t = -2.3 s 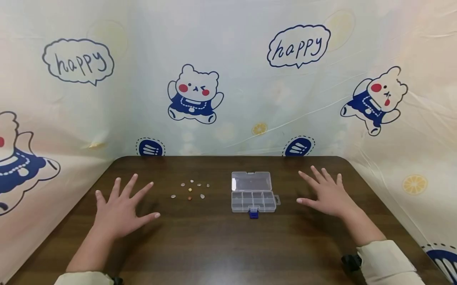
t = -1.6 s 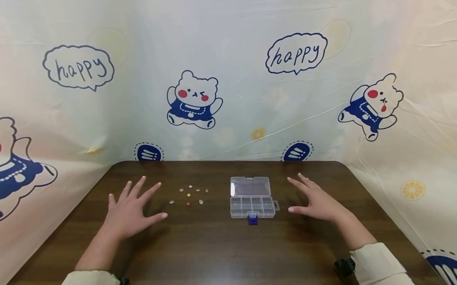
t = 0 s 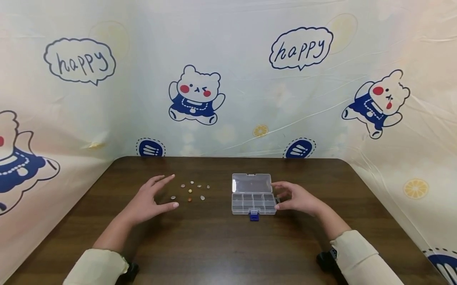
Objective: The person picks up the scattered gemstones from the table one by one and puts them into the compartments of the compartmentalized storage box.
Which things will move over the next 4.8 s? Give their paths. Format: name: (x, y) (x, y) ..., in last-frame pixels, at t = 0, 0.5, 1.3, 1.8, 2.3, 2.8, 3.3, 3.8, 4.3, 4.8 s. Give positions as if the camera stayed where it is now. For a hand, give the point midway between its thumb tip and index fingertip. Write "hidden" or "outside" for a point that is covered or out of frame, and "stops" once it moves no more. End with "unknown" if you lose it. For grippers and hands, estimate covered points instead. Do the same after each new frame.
pale gray gemstone: (173, 197) (173, 197) (173, 197) (173, 198) (173, 198) (175, 199) (178, 197) (186, 196) (193, 195) (203, 194)
left hand: (168, 190) (171, 190) (167, 199) (166, 199) (168, 201) (169, 200) (173, 198) (179, 197) (186, 196) (197, 195)

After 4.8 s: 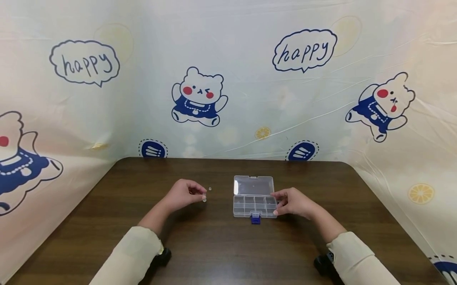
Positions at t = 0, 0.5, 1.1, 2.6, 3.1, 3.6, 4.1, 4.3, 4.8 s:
pale gray gemstone: (205, 196) (213, 195) (222, 194) (233, 192) (236, 191) (238, 192) (240, 193) (241, 195) (241, 197)
left hand: (198, 197) (207, 195) (216, 195) (227, 194) (230, 194) (232, 195) (235, 194) (235, 195) (235, 198)

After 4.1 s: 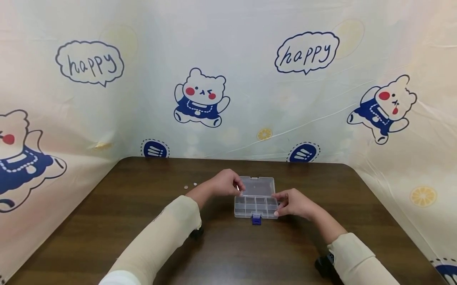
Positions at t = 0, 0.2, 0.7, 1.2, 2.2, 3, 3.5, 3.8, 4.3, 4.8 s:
left hand: (236, 194) (236, 195) (236, 198) (236, 199) (229, 198) (220, 196) (214, 196) (208, 196) (197, 199) (190, 201)

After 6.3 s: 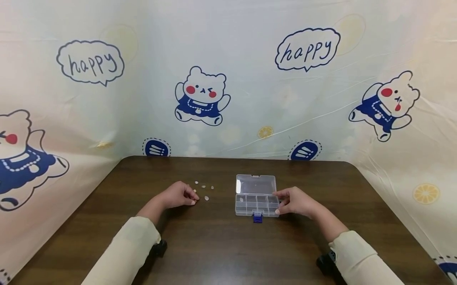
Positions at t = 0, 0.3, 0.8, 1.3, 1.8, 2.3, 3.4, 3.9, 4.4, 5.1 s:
orange gemstone: (194, 199) (195, 201) (196, 199) (202, 197) (209, 194) (216, 193) (227, 193) (231, 195) (233, 198) (236, 201)
left hand: (189, 203) (189, 204) (190, 201) (196, 199) (203, 195) (211, 194) (221, 193) (225, 196) (227, 200) (230, 203)

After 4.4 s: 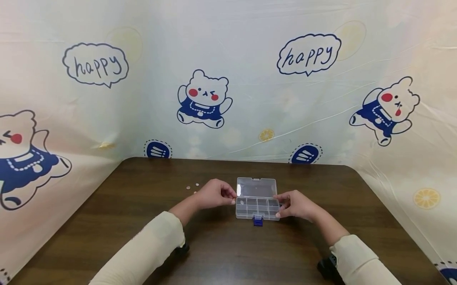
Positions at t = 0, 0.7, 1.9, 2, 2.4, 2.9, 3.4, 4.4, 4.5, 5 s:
left hand: (228, 202) (231, 206) (233, 210) (232, 209) (224, 207) (214, 204) (206, 201) (196, 196) (194, 195) (185, 192)

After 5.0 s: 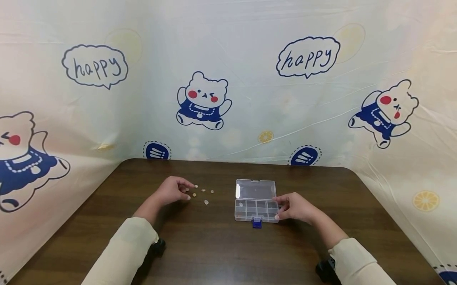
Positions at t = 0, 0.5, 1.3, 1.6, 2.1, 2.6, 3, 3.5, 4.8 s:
pale pink gemstone: (187, 189) (187, 189) (187, 190) (187, 192) (188, 190) (188, 191) (195, 192) (202, 195) (225, 195)
left hand: (184, 193) (180, 193) (181, 193) (181, 194) (182, 193) (182, 193) (189, 193) (197, 196) (220, 195)

